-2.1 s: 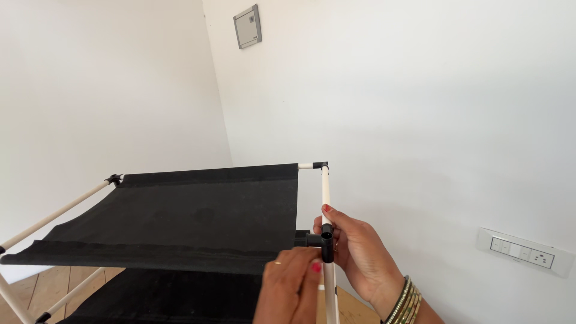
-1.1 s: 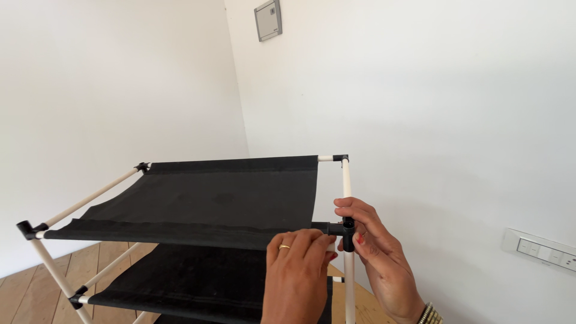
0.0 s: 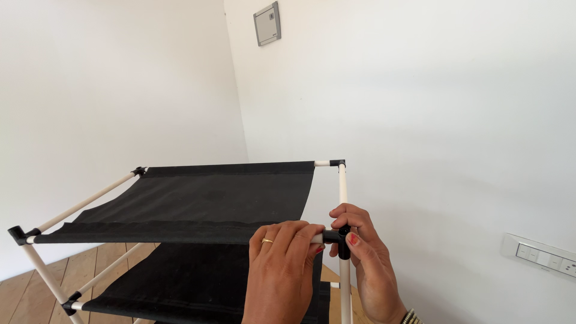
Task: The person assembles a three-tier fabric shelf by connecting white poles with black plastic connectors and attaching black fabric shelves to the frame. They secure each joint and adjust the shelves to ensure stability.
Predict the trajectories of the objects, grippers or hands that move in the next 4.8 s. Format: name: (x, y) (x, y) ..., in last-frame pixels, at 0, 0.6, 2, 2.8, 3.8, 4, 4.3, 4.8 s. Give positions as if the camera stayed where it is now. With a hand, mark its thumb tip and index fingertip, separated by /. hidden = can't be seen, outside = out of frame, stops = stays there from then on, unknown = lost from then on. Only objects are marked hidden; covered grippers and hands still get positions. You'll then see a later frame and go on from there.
left hand: (315, 243)/(316, 229) (308, 241)/(317, 227) (306, 241)/(311, 231) (299, 242)/(303, 231) (271, 237)/(271, 218) (242, 233)/(243, 219) (239, 235)/(243, 229) (205, 222)/(208, 214)
right hand: (355, 235)/(333, 229) (352, 235)/(331, 230) (342, 223)/(324, 239) (329, 220)/(328, 241) (360, 217)/(341, 214) (363, 221)/(330, 235) (350, 218)/(341, 264) (350, 221)/(344, 262)

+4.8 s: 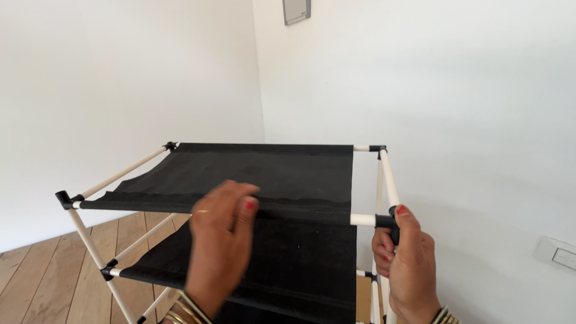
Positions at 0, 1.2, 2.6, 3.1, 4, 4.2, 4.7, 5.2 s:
black fabric shelf panel with white pole: (239, 182) (249, 177) (272, 185) (265, 185) (267, 189) (270, 192) (271, 196) (261, 203)
black plastic corner connector: (67, 200) (67, 200) (67, 200) (70, 233) (55, 260) (66, 268) (64, 276) (62, 279)
white pole shelf frame: (245, 243) (256, 254) (278, 264) (275, 263) (281, 281) (285, 282) (287, 282) (279, 294)
left hand: (251, 199)/(251, 192) (197, 209)/(206, 195) (184, 214)/(173, 197) (82, 236)/(69, 232) (74, 261)/(68, 258) (84, 271)/(77, 270) (81, 278)/(80, 272) (74, 282)/(87, 276)
right hand: (403, 210)/(395, 251) (427, 176)/(418, 220) (308, 233)/(313, 202) (256, 228)/(259, 204) (292, 216)/(288, 204) (302, 222)/(299, 207) (253, 254)/(250, 226) (114, 297)/(120, 263)

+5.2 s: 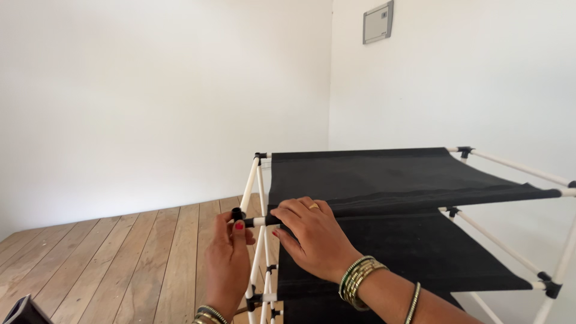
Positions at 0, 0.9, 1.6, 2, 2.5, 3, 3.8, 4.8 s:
black fabric shelf panel with white pole: (383, 184) (381, 186) (385, 182) (390, 180) (384, 179) (379, 179) (371, 180) (365, 173)
black plastic corner connector: (239, 217) (233, 219) (244, 216) (255, 216) (254, 218) (253, 219) (238, 211) (233, 214)
white pole shelf frame: (387, 257) (376, 262) (383, 253) (369, 232) stops
left hand: (239, 223)/(241, 222) (245, 220)/(247, 217) (253, 231)/(248, 227) (241, 233)/(248, 224) (246, 231)/(248, 222) (239, 234)/(246, 225) (238, 242)/(244, 214) (233, 240)/(239, 214)
right hand: (274, 233)/(274, 214) (258, 232)/(279, 233) (258, 231)/(277, 230) (252, 235)/(269, 232) (266, 223)/(272, 230) (264, 226)/(273, 232) (263, 217)/(266, 215) (260, 209)/(278, 208)

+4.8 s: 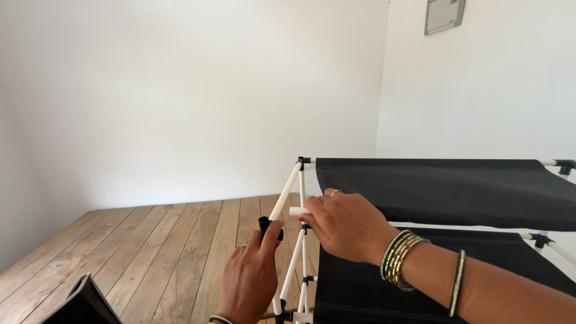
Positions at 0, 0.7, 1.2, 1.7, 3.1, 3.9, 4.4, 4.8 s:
black fabric shelf panel with white pole: (443, 193) (442, 199) (420, 198) stops
black plastic corner connector: (268, 228) (270, 228) (270, 228) (270, 232) (275, 234) (282, 230) (277, 232) (276, 232)
left hand: (268, 250)/(276, 221) (269, 227)/(275, 216) (270, 225)/(273, 221) (273, 228)/(272, 224) (283, 237)/(277, 215) (302, 240)/(286, 239) (283, 236)/(272, 238) (288, 219)/(275, 230)
right hand: (299, 220)/(319, 220) (300, 239)/(307, 234) (282, 268)/(288, 260) (267, 250)/(257, 257) (269, 254)/(257, 264) (248, 258)/(257, 247) (262, 253)/(252, 246) (298, 223)/(276, 228)

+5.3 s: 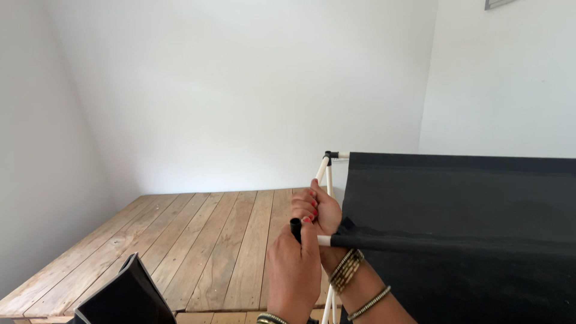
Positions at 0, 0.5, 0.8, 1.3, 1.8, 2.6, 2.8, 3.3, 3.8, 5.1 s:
black plastic corner connector: (297, 229) (306, 238) (304, 238) (303, 238) (291, 237) (295, 235) (286, 229) (283, 216) (293, 217) (303, 231)
left hand: (307, 222)/(309, 247) (316, 226)/(315, 256) (304, 227)/(307, 245) (308, 235)/(313, 229) (320, 231)/(293, 239) (306, 240)/(296, 237) (297, 232)/(294, 222) (273, 206)/(279, 199) (289, 208)/(300, 208) (302, 221)/(306, 244)
right hand: (315, 180)/(315, 195) (323, 179)/(313, 192) (314, 198)/(287, 221) (304, 242)/(301, 270) (308, 234)/(286, 255) (306, 235)/(297, 270) (303, 235)/(299, 271) (305, 238)/(301, 274) (304, 236)/(298, 272) (304, 234)/(298, 272)

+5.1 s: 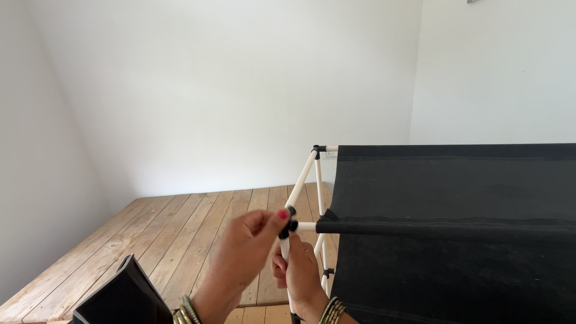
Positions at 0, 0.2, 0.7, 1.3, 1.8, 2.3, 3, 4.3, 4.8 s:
left hand: (286, 213)/(292, 235) (284, 214)/(290, 234) (285, 236)/(287, 230) (285, 225)/(283, 214) (288, 234)/(278, 227) (281, 221)/(289, 226) (284, 216)/(294, 224) (281, 217)/(292, 225) (282, 225)/(290, 230)
right hand: (291, 226)/(287, 263) (291, 227)/(285, 262) (292, 230)/(271, 250) (290, 230)/(276, 252) (293, 235)/(279, 259) (292, 230)/(269, 246) (308, 236)/(292, 230) (297, 223)/(290, 224) (312, 216)/(300, 224)

